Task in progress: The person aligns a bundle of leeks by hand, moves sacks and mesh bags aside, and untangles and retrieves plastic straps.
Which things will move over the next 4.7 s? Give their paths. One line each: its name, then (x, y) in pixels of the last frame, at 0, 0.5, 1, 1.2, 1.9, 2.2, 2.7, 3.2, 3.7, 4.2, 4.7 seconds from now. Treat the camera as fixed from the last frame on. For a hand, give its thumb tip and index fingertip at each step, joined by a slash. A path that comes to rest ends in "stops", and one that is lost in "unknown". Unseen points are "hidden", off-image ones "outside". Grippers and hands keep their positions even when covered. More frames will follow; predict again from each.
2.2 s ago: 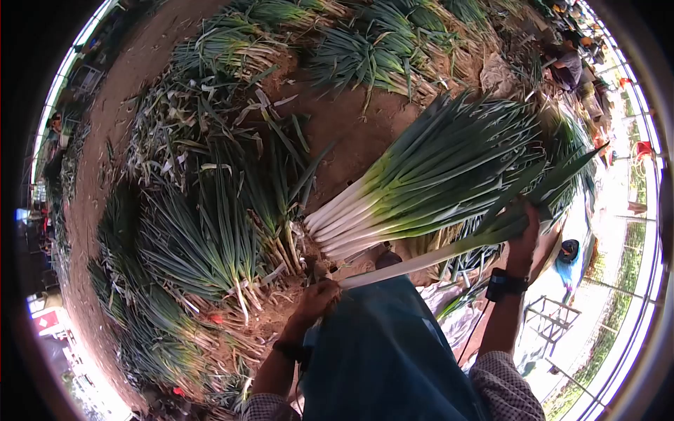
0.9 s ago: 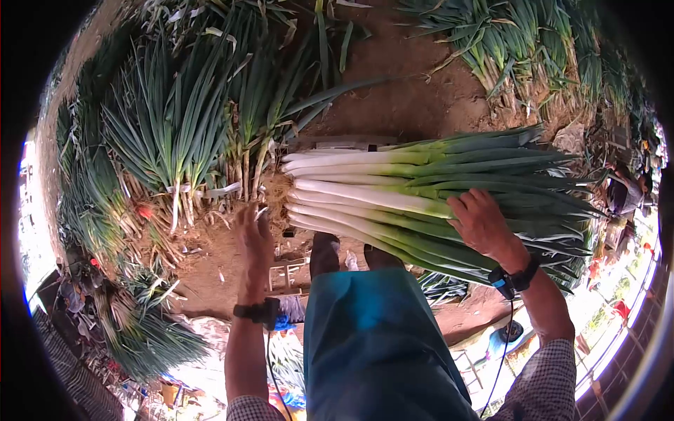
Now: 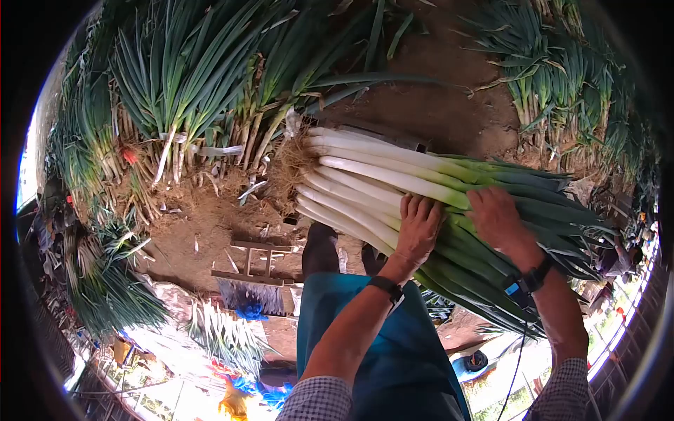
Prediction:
bundle of peeled leeks: (448, 219) (446, 219) (445, 222) (444, 220) (442, 222) (441, 218) (441, 214) (423, 209) stops
left hand: (444, 217)/(441, 200) (444, 215)/(443, 204) (406, 222)/(405, 202) (399, 156)/(395, 136) (390, 163)/(391, 145) (391, 157)/(391, 140) (401, 163)/(389, 140) (337, 294)/(334, 287) (331, 378)/(339, 376) (370, 392)/(377, 389) (437, 366)/(438, 361)
right hand: (472, 215)/(475, 200) (459, 209)/(463, 200) (457, 211)/(458, 206) (454, 209)/(458, 200) (445, 187)/(460, 163) (446, 184)/(461, 161) (447, 185)/(461, 163) (447, 183)/(458, 161) (456, 178)/(464, 168) (283, 282)/(290, 275) (258, 298)/(254, 281)

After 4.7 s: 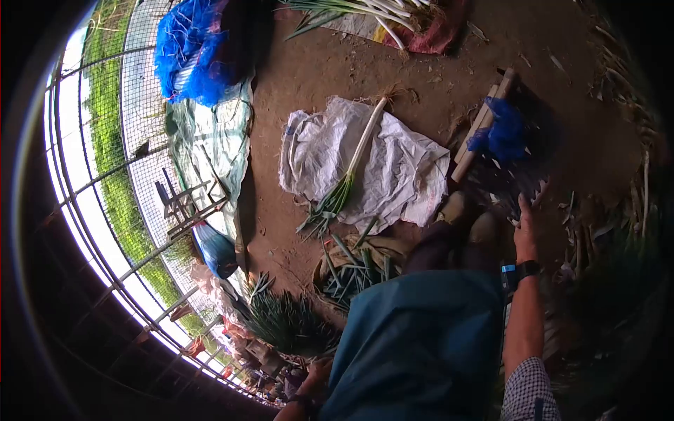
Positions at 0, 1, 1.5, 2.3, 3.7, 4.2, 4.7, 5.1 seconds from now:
left hand: (335, 365)/(334, 358) (290, 305)/(300, 308) (267, 280)/(268, 266) (153, 152)/(159, 156) (140, 90)/(148, 95) (139, 64)/(141, 73) (139, 25)/(141, 27) outside
right hand: (522, 201)/(532, 192) (574, 222)/(573, 222) (603, 125)/(599, 137) outside outside unknown

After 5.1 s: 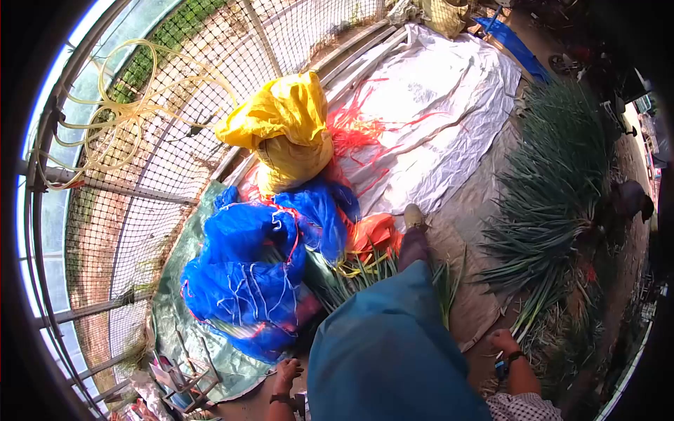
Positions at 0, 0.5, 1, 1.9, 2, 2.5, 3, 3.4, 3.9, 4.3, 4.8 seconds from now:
yellow woven sack: (282, 131) (282, 131) (282, 131) (282, 131) (316, 135) (276, 124) (298, 147) (287, 190) (309, 228) (332, 250) (283, 206)
tangle of red plastic straps: (354, 132) (354, 132) (354, 132) (354, 132) (354, 132) (354, 132) (354, 132) (354, 132) (354, 132) (321, 183) (355, 175)
left hand: (296, 360)/(299, 361) (372, 347)/(376, 354) (419, 322)/(422, 332) (478, 262)/(484, 263) (472, 259)/(478, 259) (380, 214)/(372, 219) (327, 145)/(317, 164) (295, 214)/(288, 224) (334, 244)/(332, 262) (357, 269)/(355, 281) (314, 216)/(307, 230)
right hand: (488, 339)/(489, 340) (532, 202)/(532, 205) (513, 66)/(514, 65) (361, 130)/(349, 122) (342, 129)/(331, 123) (295, 97)/(292, 95) (353, 162)/(345, 167) (366, 120)/(369, 122) (313, 145)/(310, 142) (329, 167)/(325, 167) (397, 177)/(399, 178)

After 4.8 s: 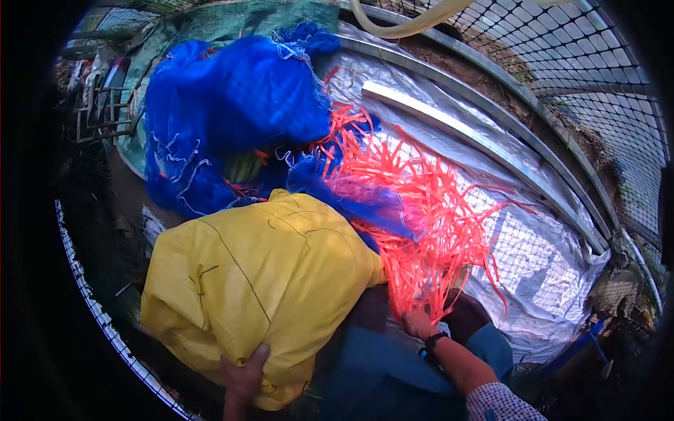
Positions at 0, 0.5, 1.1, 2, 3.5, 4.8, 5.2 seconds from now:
yellow woven sack: (258, 289) (229, 186) (214, 22) (325, 20) stops
tangle of red plastic straps: (416, 226) (433, 275) (417, 241) (426, 263) (404, 240) (436, 263) (466, 242)
bunch of blue mesh bags with yellow drawstrings: (369, 205) (375, 204) (384, 203) (400, 242) (345, 318) (392, 247) (396, 247)
left hand: (266, 349)/(247, 328) (51, 235)/(54, 198) (148, 40)/(127, 5) (418, 353)/(414, 348) (406, 344)/(410, 341) (442, 294)/(441, 287) (426, 324)/(421, 306)
right hand: (406, 324)/(407, 323) (398, 365)/(401, 362) (388, 367)/(389, 365) (426, 387)/(424, 373) (419, 369)/(418, 365) (456, 262)/(452, 262) (495, 273)/(493, 258)

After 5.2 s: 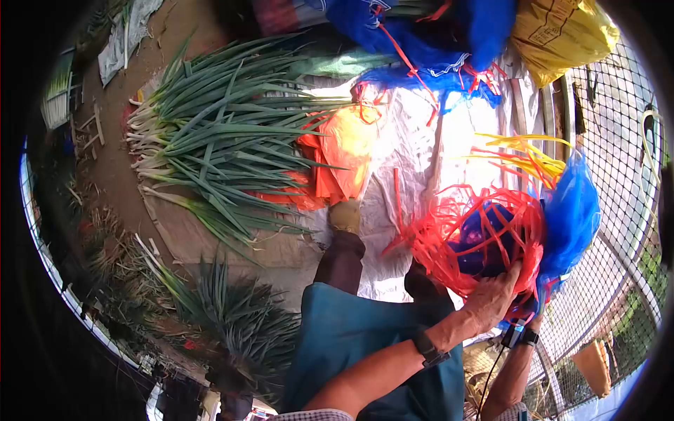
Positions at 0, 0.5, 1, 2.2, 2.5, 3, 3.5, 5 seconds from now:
tangle of red plastic straps: (474, 240) (427, 197) (446, 206) (458, 214) (464, 218) (484, 196) (498, 186) outside
bunch of blue mesh bags with yellow drawstrings: (567, 221) (502, 166) (519, 168) (517, 176) (527, 185) (582, 165) (609, 168) outside
orange plastic bag: hidden hidden hidden (330, 250) (334, 192) (235, 248) (214, 249) (42, 210)
left hand: (516, 293)/(513, 275) (484, 244)/(482, 230) (369, 223)/(370, 216) (308, 261)/(313, 251) (311, 207)/(319, 196) (245, 277)/(263, 266) (230, 280)/(236, 268) (38, 209)/(42, 205)
right hand: (545, 282)/(542, 271) (508, 230)/(501, 222) (513, 246)/(507, 238) (538, 248)/(538, 237) (542, 254)/(541, 242) (571, 260)/(568, 244) (579, 253)/(574, 235) outside

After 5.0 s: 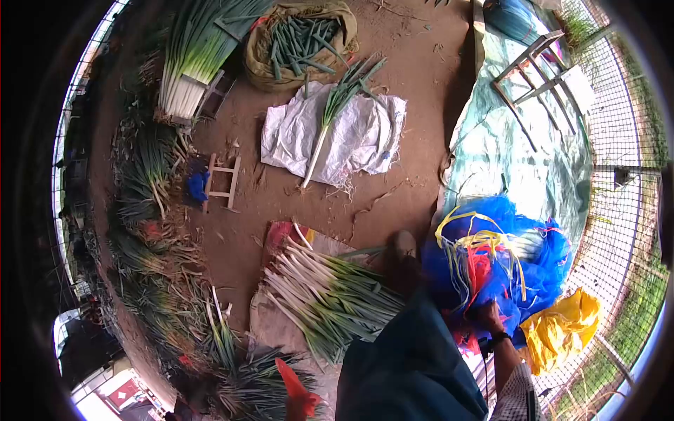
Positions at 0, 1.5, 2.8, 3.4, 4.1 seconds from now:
tangle of red plastic straps: (476, 276) (448, 310) stops
bunch of blue mesh bags with yellow drawstrings: (474, 258) (435, 278) stops
orange plastic bag: (295, 384) (443, 216) (432, 141) (420, 185) (403, 215)
single blue mesh bag: hidden hidden hidden (415, 273) (403, 249)
left hand: (309, 393)/(311, 390) (436, 183)/(430, 190) (423, 126)/(429, 123) (429, 162)/(431, 174) (404, 239)/(395, 231)
right hand: (470, 317)/(478, 317) (453, 239)/(446, 231) (381, 309)/(381, 307) (413, 284)/(412, 281) (394, 229)/(398, 228)

